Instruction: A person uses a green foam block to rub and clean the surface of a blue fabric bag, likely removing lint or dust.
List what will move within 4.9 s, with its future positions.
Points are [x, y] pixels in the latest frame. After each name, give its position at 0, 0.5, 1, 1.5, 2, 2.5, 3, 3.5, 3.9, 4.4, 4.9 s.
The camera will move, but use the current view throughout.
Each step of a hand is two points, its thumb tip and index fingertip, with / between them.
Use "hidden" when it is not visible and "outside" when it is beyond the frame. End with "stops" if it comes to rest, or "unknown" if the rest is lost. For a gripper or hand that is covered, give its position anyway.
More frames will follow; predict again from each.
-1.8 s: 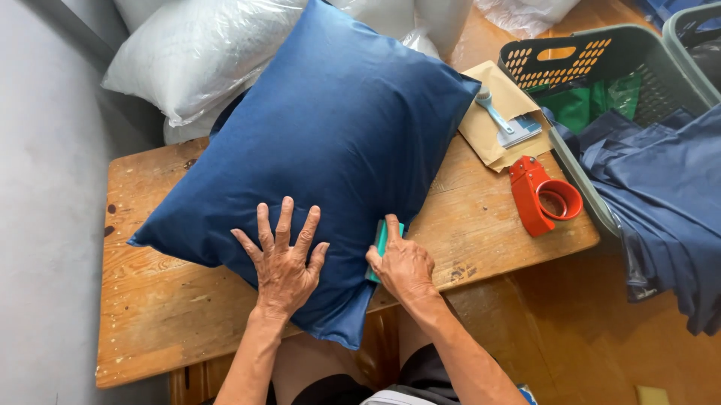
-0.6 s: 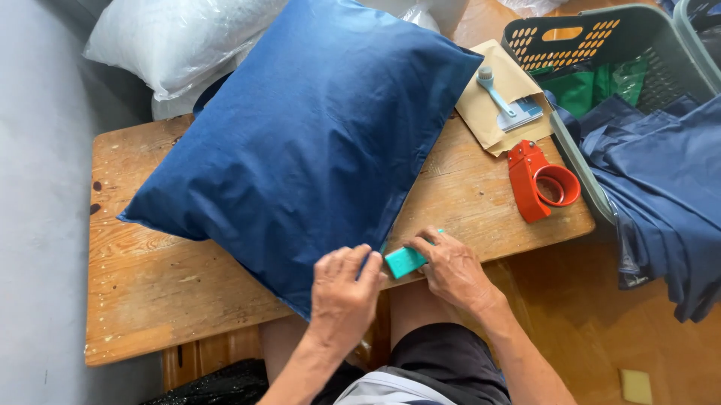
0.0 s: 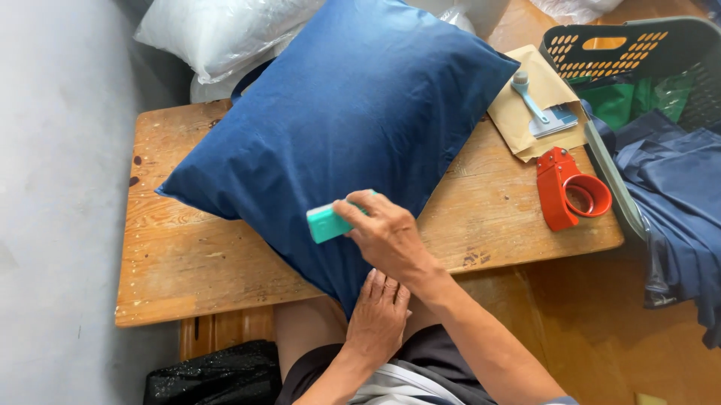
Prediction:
blue stuffed fabric bag with strap: [344, 146] [339, 149] [338, 150] [339, 154] [336, 159] [330, 159] [329, 151] [330, 143] [333, 150] [338, 152] [339, 149]
green block brush: [338, 218] [371, 284] [309, 236] [340, 298] [373, 359] [369, 330] [359, 292] [348, 246] [438, 188] [427, 125] [339, 223]
left hand: [406, 312]/[407, 276] [322, 285]/[312, 282] [312, 291]/[307, 308] [301, 298]/[307, 310] [326, 299]/[327, 307] [320, 300]/[323, 306] [333, 302]/[334, 285] [337, 303]/[342, 293] [290, 257]/[287, 269] [366, 269]/[380, 286] [317, 274]/[334, 260]
right hand: [354, 223]/[337, 207] [394, 279]/[367, 274] [315, 254]/[307, 221] [351, 311]/[333, 287] [375, 377]/[367, 345] [373, 343]/[359, 311] [358, 304]/[354, 275] [350, 251]/[348, 230] [433, 189]/[448, 174] [426, 129]/[425, 121] [341, 232]/[335, 209]

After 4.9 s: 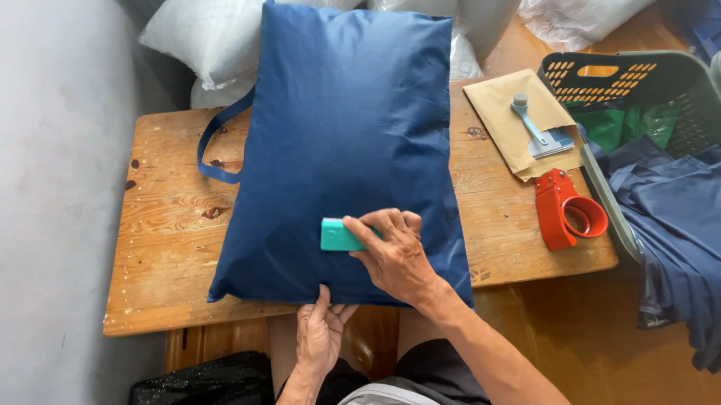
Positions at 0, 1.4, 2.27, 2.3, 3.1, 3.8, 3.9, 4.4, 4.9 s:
blue stuffed fabric bag with strap: [347, 160] [339, 166] [351, 169] [351, 169] [348, 166] [349, 172] stops
green block brush: [349, 235] [413, 305] [358, 289] [360, 294] [301, 286] [280, 249] [273, 264] [235, 292] [252, 312]
left hand: [321, 285]/[337, 271] [332, 288]/[329, 328] [314, 303]/[341, 290] [314, 303]/[342, 291] [245, 310]/[282, 280] [246, 317]/[271, 289] [248, 315]/[272, 287] [256, 314]/[271, 292] [221, 340]/[270, 321]
right hand: [350, 244]/[346, 221] [418, 320]/[406, 292] [365, 300]/[354, 278] [366, 305]/[355, 281] [301, 295]/[302, 274] [283, 265]/[278, 230] [277, 277]/[268, 247] [244, 308]/[226, 274] [256, 329]/[250, 295]

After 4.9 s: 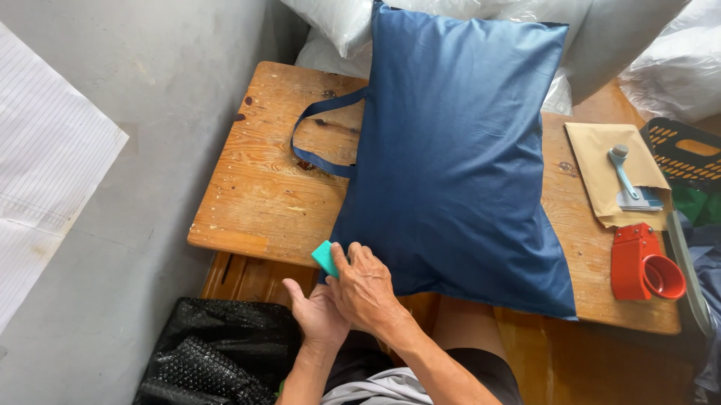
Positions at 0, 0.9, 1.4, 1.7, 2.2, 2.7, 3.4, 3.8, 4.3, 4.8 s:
blue stuffed fabric bag with strap: [454, 166] [454, 163] [452, 166] [454, 160] [458, 163] [456, 160] [453, 162] [445, 166] [439, 166] [434, 167]
green block brush: [332, 261] [357, 250] [335, 277] [387, 285] [450, 228] [413, 280] [450, 263] [473, 259] [535, 271] [468, 280]
left hand: [287, 279]/[338, 276] [320, 261]/[354, 245] [321, 272]/[350, 284] [319, 263]/[360, 250] [374, 267]/[391, 265] [370, 277]/[396, 277] [374, 279]/[384, 291] [391, 276]/[394, 282] [400, 281]/[405, 298] [398, 282]/[396, 286]
right hand: [330, 277]/[336, 245] [358, 264]/[360, 238] [342, 282]/[337, 261] [385, 295]/[394, 272] [448, 243]/[465, 210] [420, 293]/[412, 268] [443, 273]/[464, 263] [452, 268]/[495, 249] [515, 274]/[545, 248] [450, 284]/[464, 262]

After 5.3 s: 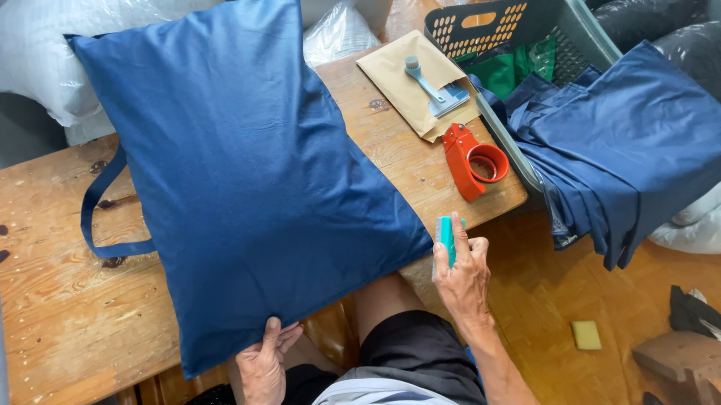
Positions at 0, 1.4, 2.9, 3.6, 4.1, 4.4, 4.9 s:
blue stuffed fabric bag with strap: [246, 182] [228, 186] [233, 178] [234, 176] [234, 177] [230, 176] [220, 178]
green block brush: [448, 242] [349, 182] [380, 186] [381, 187] [386, 185] [376, 165] [267, 167]
left hand: [275, 318]/[290, 328] [205, 258]/[205, 260] [297, 210]/[296, 176] [299, 209]/[298, 173] [292, 207]/[282, 180] [288, 215]/[284, 192] [228, 204]/[233, 213]
right hand: [439, 247]/[457, 213] [349, 195]/[362, 162] [379, 188]/[392, 161] [380, 187]/[391, 162] [384, 185]/[395, 161] [374, 177]/[396, 144] [273, 186]/[260, 147]

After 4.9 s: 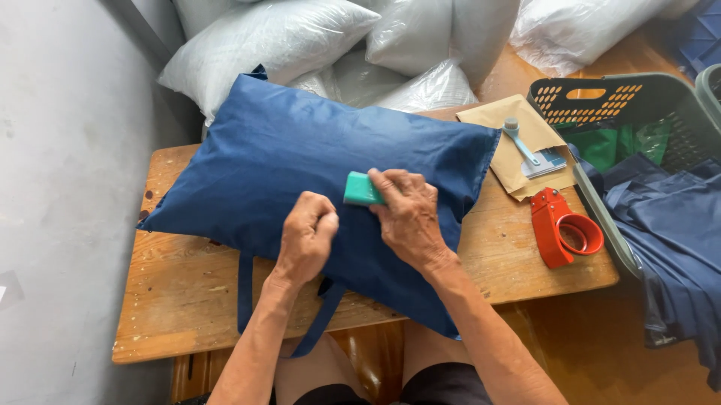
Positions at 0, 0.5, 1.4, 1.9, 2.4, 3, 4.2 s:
green block brush: [371, 190] [413, 324] [330, 231] [458, 215] [475, 231] [387, 234] [348, 260]
left hand: [332, 215]/[334, 223] [336, 198]/[320, 166] [295, 187]/[290, 150] [348, 226]/[321, 166] [346, 231]/[321, 172] [340, 215]/[318, 164] [340, 184]/[328, 142]
right hand: [370, 208]/[371, 172] [422, 339]/[407, 309] [319, 250]/[316, 224] [445, 218]/[457, 189] [468, 225]/[484, 204] [386, 242]/[381, 223] [351, 275]/[343, 255]

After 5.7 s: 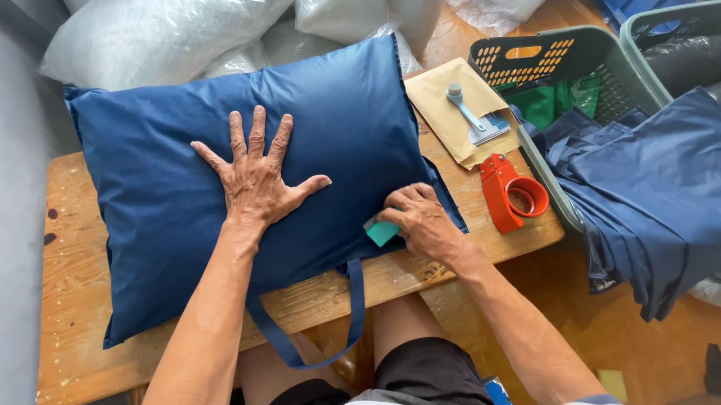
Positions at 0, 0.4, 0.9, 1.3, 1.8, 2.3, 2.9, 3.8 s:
blue stuffed fabric bag with strap: [259, 180] [256, 184] [256, 185] [259, 188] [258, 187] [249, 188] [248, 184] [274, 175]
green block brush: [386, 228] [415, 244] [433, 227] [453, 248] [443, 214] [414, 208] [451, 246] [379, 200]
left hand: [326, 177]/[291, 118] [325, 177]/[289, 120] [326, 178]/[292, 117] [325, 182]/[290, 118] [325, 184]/[290, 120] [321, 182]/[284, 120] [319, 182]/[284, 120] [161, 252]/[136, 247]
right hand: [394, 232]/[381, 219] [430, 250]/[406, 235] [451, 225]/[425, 215] [458, 266]/[457, 242] [432, 215]/[449, 185] [410, 225]/[428, 182] [443, 250]/[466, 234] [373, 209]/[384, 185]

